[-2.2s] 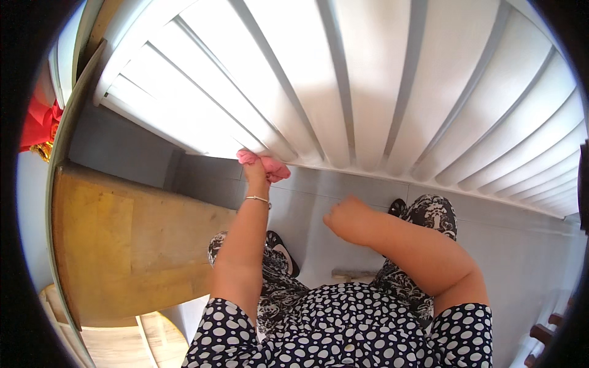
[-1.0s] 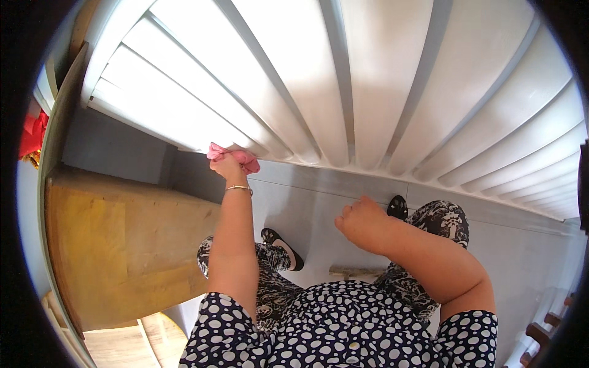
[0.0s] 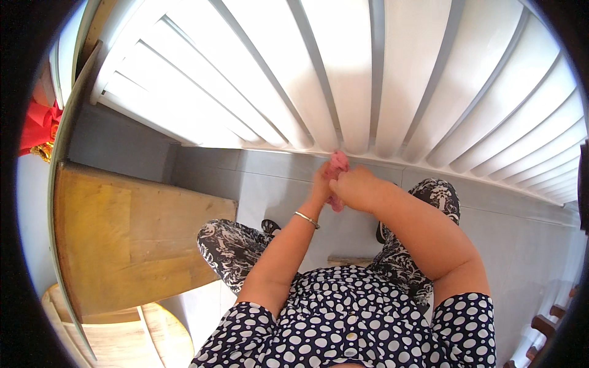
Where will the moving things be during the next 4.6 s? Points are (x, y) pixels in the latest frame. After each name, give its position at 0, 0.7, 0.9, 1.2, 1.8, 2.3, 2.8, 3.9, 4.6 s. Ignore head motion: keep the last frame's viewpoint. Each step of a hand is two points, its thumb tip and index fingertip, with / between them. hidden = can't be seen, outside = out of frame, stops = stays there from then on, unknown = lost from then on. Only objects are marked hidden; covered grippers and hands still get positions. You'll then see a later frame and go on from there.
pink cleaning cloth: (338, 171) (254, 153) (280, 159) (327, 167) (307, 171) (236, 156) (309, 158) (244, 154) (338, 166)
left hand: (337, 169)/(337, 167) (239, 146)/(252, 150) (275, 146)/(284, 152) (322, 153)/(326, 160) (305, 154)/(313, 154) (236, 147)/(241, 147) (305, 147)/(312, 153) (238, 147)/(246, 147) (330, 154)/(343, 159)
right hand: (343, 200)/(344, 194) (348, 204)/(346, 204) (347, 205)/(346, 205) (349, 210)/(349, 208) (344, 216)/(354, 209) (347, 216)/(349, 207) (350, 211)/(354, 207) (344, 219)/(348, 209) (344, 219)/(355, 210)

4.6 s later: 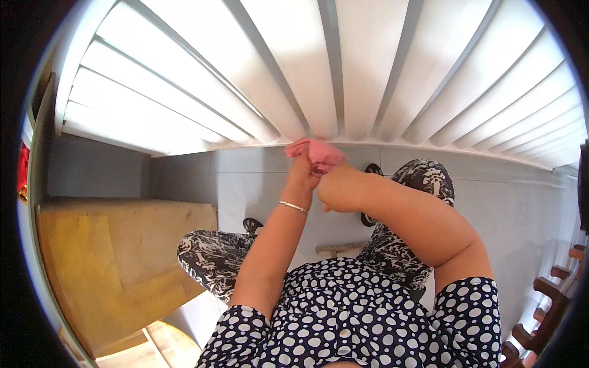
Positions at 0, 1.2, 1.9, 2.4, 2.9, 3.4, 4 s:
pink cleaning cloth: (316, 154) (247, 149) (310, 169) (285, 171) (261, 192) (371, 142) (324, 137)
left hand: (306, 143)/(321, 146) (244, 140)/(245, 142) (308, 160)/(311, 153) (268, 167)/(278, 146) (249, 184)/(244, 161) (242, 173)/(244, 158) (243, 191)/(244, 177)
right hand: (329, 213)/(339, 201) (331, 213)/(341, 202) (335, 157)/(340, 153) (297, 164)/(290, 155) (259, 191)/(254, 176) (386, 131)/(378, 134) (327, 122)/(320, 132)

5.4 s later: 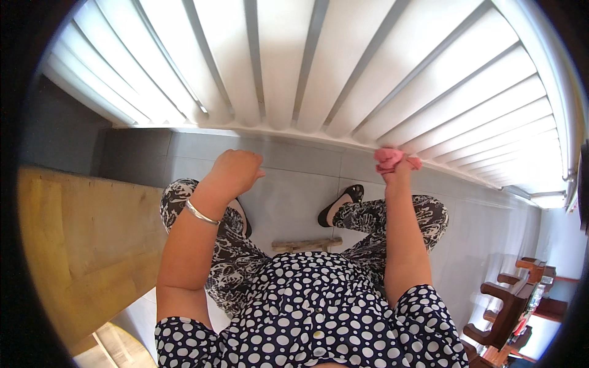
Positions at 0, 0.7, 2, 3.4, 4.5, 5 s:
pink cleaning cloth: (392, 160) (255, 140) (347, 150) (392, 159) (303, 148) (408, 163)
right hand: (401, 150)/(390, 148) (261, 129)/(254, 129) (356, 139)/(343, 139) (400, 151)/(391, 151) (313, 137)/(306, 136) (415, 156)/(408, 152)

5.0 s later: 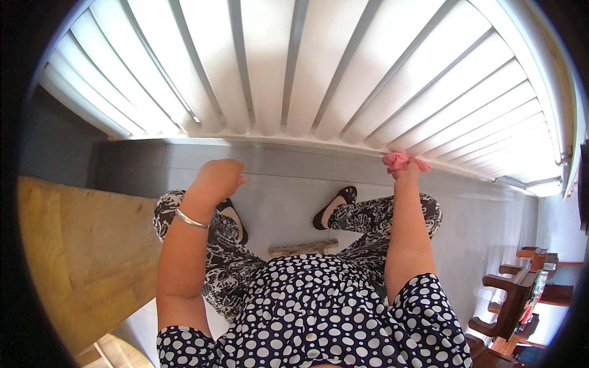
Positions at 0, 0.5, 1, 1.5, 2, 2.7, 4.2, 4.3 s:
pink cleaning cloth: (401, 163) (338, 155) (248, 149) (347, 161) (389, 163) (249, 149) (307, 153) (297, 153)
right hand: (408, 156)/(401, 152) (345, 143)/(333, 145) (254, 135)/(247, 139) (354, 149)/(346, 150) (398, 154)/(390, 151) (257, 134)/(245, 137) (316, 141)/(304, 142) (303, 141)/(292, 142)

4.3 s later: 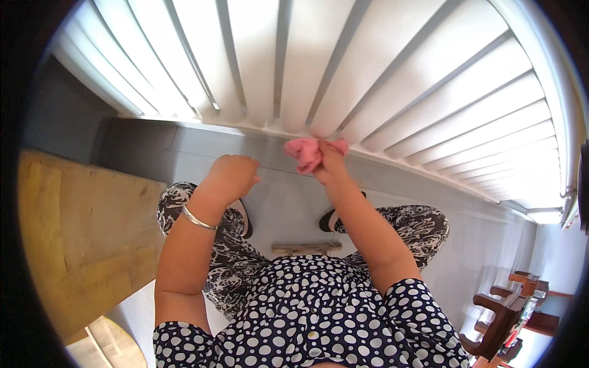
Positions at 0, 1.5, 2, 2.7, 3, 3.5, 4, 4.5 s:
pink cleaning cloth: (310, 153) (407, 171) (330, 153) (311, 150) (378, 160) (402, 171) (295, 152) (308, 152)
right hand: (318, 141)/(306, 141) (415, 159)/(409, 159) (337, 140)/(329, 141) (322, 134)/(313, 136) (389, 150)/(379, 147) (412, 164)/(408, 163) (300, 138)/(297, 140) (314, 137)/(310, 135)

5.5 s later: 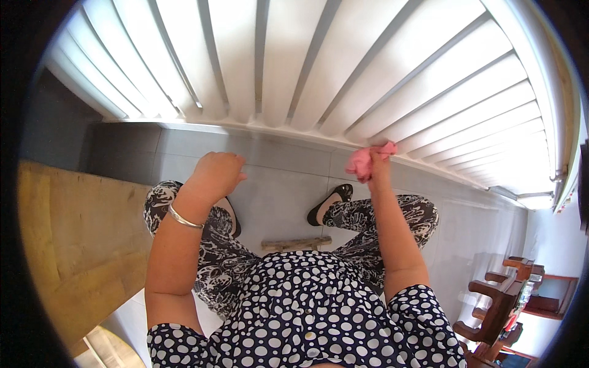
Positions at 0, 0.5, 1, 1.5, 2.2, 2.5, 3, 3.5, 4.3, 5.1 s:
pink cleaning cloth: (365, 160) (267, 145) (311, 154) (411, 151) (389, 158) (382, 163) (384, 163) (386, 165) (366, 155) (357, 168)
right hand: (370, 151)/(371, 147) (268, 130)/(269, 129) (319, 141)/(313, 141) (411, 144)/(432, 138) (394, 151)/(400, 146) (386, 154)/(390, 149) (391, 150)/(397, 146) (389, 152)/(393, 145) (370, 144)/(377, 139) (357, 160)/(361, 153)

